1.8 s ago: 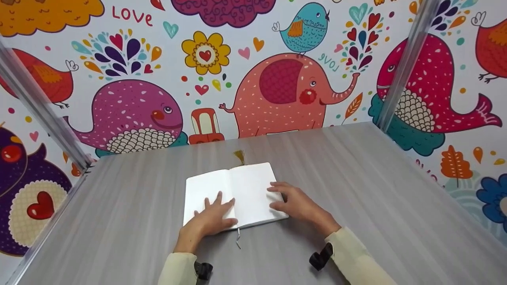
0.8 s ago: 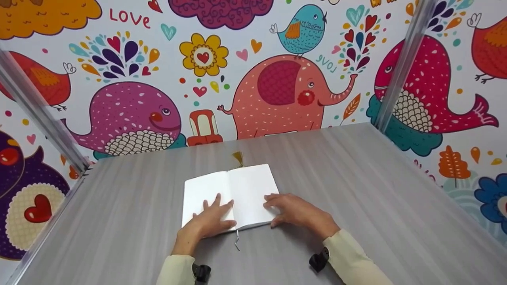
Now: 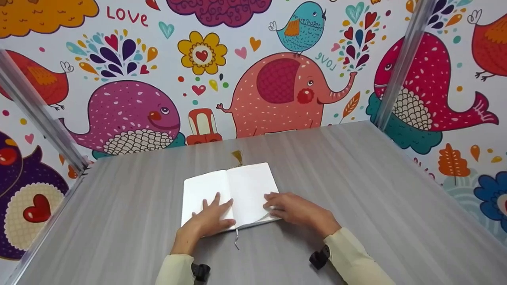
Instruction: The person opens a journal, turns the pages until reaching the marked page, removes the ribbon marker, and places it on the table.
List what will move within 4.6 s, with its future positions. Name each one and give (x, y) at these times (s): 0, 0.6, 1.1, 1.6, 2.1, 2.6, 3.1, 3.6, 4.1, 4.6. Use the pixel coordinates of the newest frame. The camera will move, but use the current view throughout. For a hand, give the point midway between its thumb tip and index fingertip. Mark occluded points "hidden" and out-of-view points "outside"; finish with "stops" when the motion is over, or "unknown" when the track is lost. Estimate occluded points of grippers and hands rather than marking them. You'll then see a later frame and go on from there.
right hand: (268, 215) (270, 208) (269, 199) (275, 188) (275, 190) (275, 193) (274, 189) (274, 187) (270, 182) (267, 174)

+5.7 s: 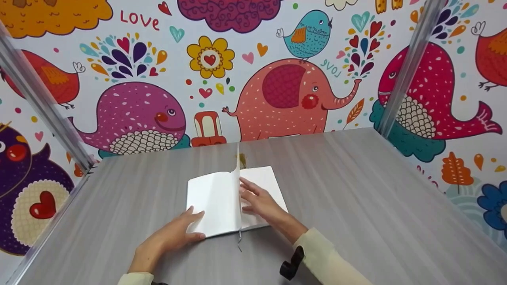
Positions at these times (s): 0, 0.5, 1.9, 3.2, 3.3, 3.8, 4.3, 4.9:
left hand: (204, 228) (196, 229) (195, 199) (210, 211) (210, 212) (219, 213) (224, 216) unknown
right hand: (239, 187) (228, 198) (218, 220) (240, 232) (240, 231) (248, 222) (255, 210) (270, 192)

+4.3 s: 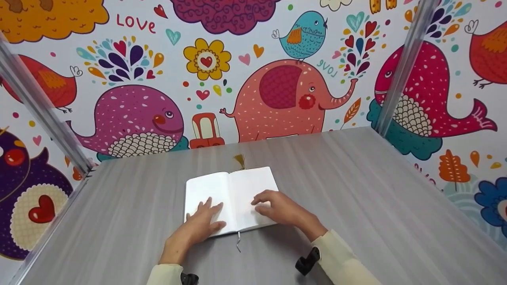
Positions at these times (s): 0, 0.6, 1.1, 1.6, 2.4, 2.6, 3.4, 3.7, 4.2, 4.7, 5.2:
right hand: (254, 210) (268, 193) (277, 195) (273, 203) (277, 195) (276, 196) (276, 190) (275, 192) (273, 190) (271, 182) (267, 178)

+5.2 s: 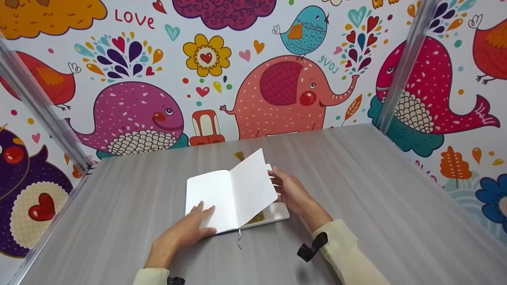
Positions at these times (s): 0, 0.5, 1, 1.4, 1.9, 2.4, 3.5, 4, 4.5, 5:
left hand: (214, 222) (211, 223) (199, 227) (194, 224) (177, 212) (185, 198) (211, 209) (220, 215) stops
right hand: (268, 175) (251, 181) (237, 189) (225, 201) (215, 215) (217, 227) (239, 208) (260, 189) (264, 190) (260, 193)

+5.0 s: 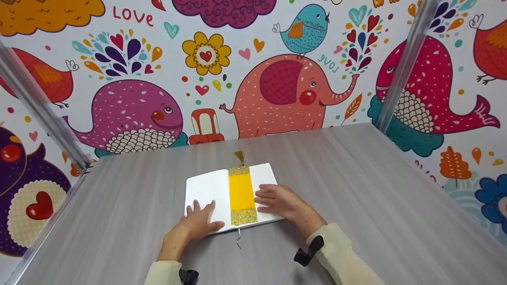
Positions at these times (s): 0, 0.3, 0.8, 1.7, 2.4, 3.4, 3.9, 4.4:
yellow bookmark with gold tassel: (242, 193) (242, 193) (241, 193) (240, 194) (243, 191) (249, 186) (264, 176) (287, 170)
right hand: (259, 192) (258, 193) (250, 200) (247, 207) (251, 201) (257, 193) (273, 184) (297, 178)

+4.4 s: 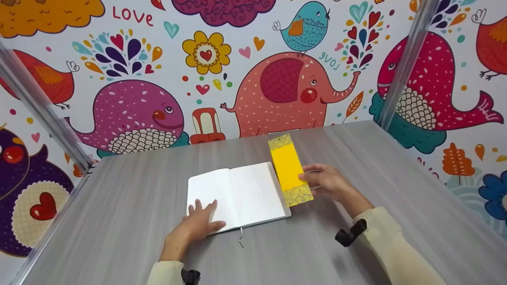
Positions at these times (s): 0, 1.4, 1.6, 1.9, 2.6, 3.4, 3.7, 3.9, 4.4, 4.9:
yellow bookmark with gold tassel: (289, 169) (351, 176) (350, 180) (350, 182) stops
right hand: (299, 176) (361, 183) (360, 187) (360, 189) (355, 187) (304, 185) (291, 188) (288, 189) (283, 191) (281, 192)

